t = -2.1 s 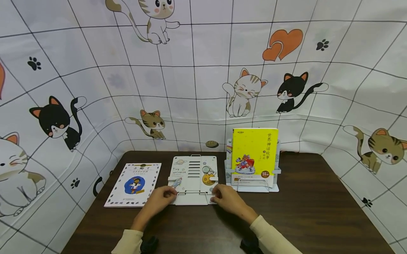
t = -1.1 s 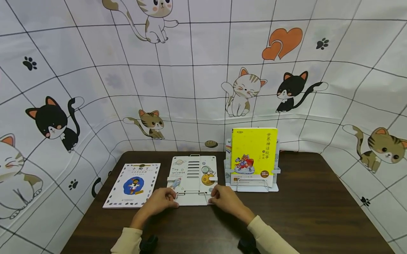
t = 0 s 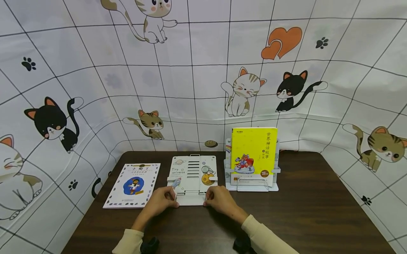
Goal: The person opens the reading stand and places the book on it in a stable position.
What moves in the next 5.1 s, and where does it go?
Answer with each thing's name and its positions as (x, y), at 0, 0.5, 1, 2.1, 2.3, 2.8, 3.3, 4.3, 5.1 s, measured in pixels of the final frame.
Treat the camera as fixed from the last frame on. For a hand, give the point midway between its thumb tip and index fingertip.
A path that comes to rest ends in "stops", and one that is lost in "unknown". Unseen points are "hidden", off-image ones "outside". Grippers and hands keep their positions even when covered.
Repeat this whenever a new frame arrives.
white folding reading stand with space pictures: (193, 179) (193, 179) (192, 180) (191, 177) (190, 175) (189, 173) (189, 173) (179, 177) (174, 171)
left hand: (175, 201) (175, 199) (166, 173) (167, 168) (168, 166) (166, 166) (165, 164) (161, 157) (175, 145)
right hand: (204, 201) (204, 199) (214, 178) (209, 177) (209, 176) (212, 170) (211, 164) (193, 186) (167, 189)

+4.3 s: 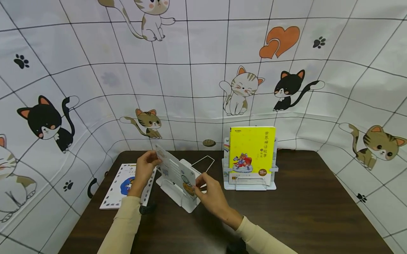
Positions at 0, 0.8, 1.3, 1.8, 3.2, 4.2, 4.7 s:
white folding reading stand with space pictures: (177, 177) (172, 171) (172, 171) (171, 172) (179, 174) (187, 166) (192, 162)
left hand: (159, 156) (173, 144) (170, 145) (162, 165) (161, 179) (161, 162) (166, 146)
right hand: (192, 186) (166, 189) (164, 189) (163, 188) (192, 141) (207, 144) (214, 144)

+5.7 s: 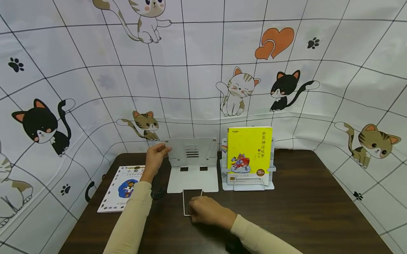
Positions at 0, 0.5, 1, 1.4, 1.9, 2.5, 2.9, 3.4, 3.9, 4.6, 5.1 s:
white folding reading stand with space pictures: (192, 162) (192, 162) (192, 163) (192, 163) (191, 164) (192, 166) (192, 166) (192, 166) (191, 167) (188, 172) (190, 175)
left hand: (167, 146) (167, 146) (168, 148) (168, 148) (168, 153) (167, 159) (167, 160) (166, 156) (163, 159) (168, 176) (187, 185)
right hand: (192, 214) (190, 203) (191, 178) (196, 178) (198, 178) (198, 179) (204, 170) (213, 151) (212, 151) (205, 141) (198, 138)

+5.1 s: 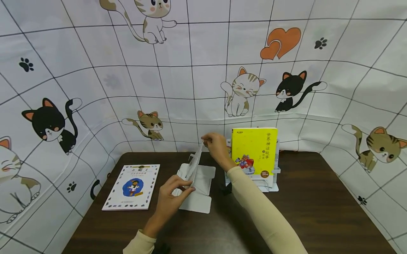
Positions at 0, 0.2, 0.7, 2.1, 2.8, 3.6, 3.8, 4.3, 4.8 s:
white folding reading stand with space pictures: (194, 175) (194, 173) (192, 171) (192, 178) (193, 178) (191, 175) (192, 173) (193, 168) (194, 167)
left hand: (191, 185) (199, 186) (206, 184) (181, 148) (184, 151) (172, 154) stops
right hand: (202, 139) (197, 138) (189, 138) (203, 172) (202, 186) (211, 171) (213, 165) (214, 155) (214, 151)

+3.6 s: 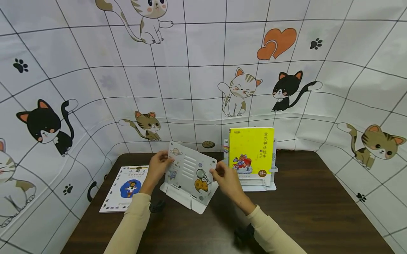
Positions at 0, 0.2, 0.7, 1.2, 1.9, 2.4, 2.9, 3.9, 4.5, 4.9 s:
white folding reading stand with space pictures: (189, 176) (190, 174) (191, 169) (193, 167) (191, 167) (186, 169) stops
white book with blue circle picture: (130, 188) (130, 188) (130, 188) (130, 188) (130, 188) (130, 188) (130, 188) (132, 186) (133, 182) (135, 176)
left hand: (170, 155) (169, 157) (168, 159) (169, 158) (162, 160) (135, 176) (110, 186) (111, 188) (113, 185) (116, 178)
right hand: (209, 171) (211, 165) (212, 155) (212, 151) (212, 155) (181, 185) (158, 187) (150, 188) (152, 185) (156, 176)

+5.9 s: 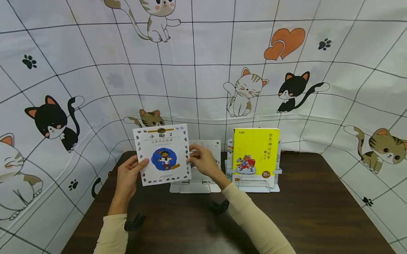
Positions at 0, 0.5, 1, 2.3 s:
white book with blue circle picture: (163, 156) (182, 146) (191, 146) (194, 161)
left hand: (147, 156) (164, 147) (174, 146) (173, 159)
right hand: (185, 155) (202, 145) (211, 146) (214, 161)

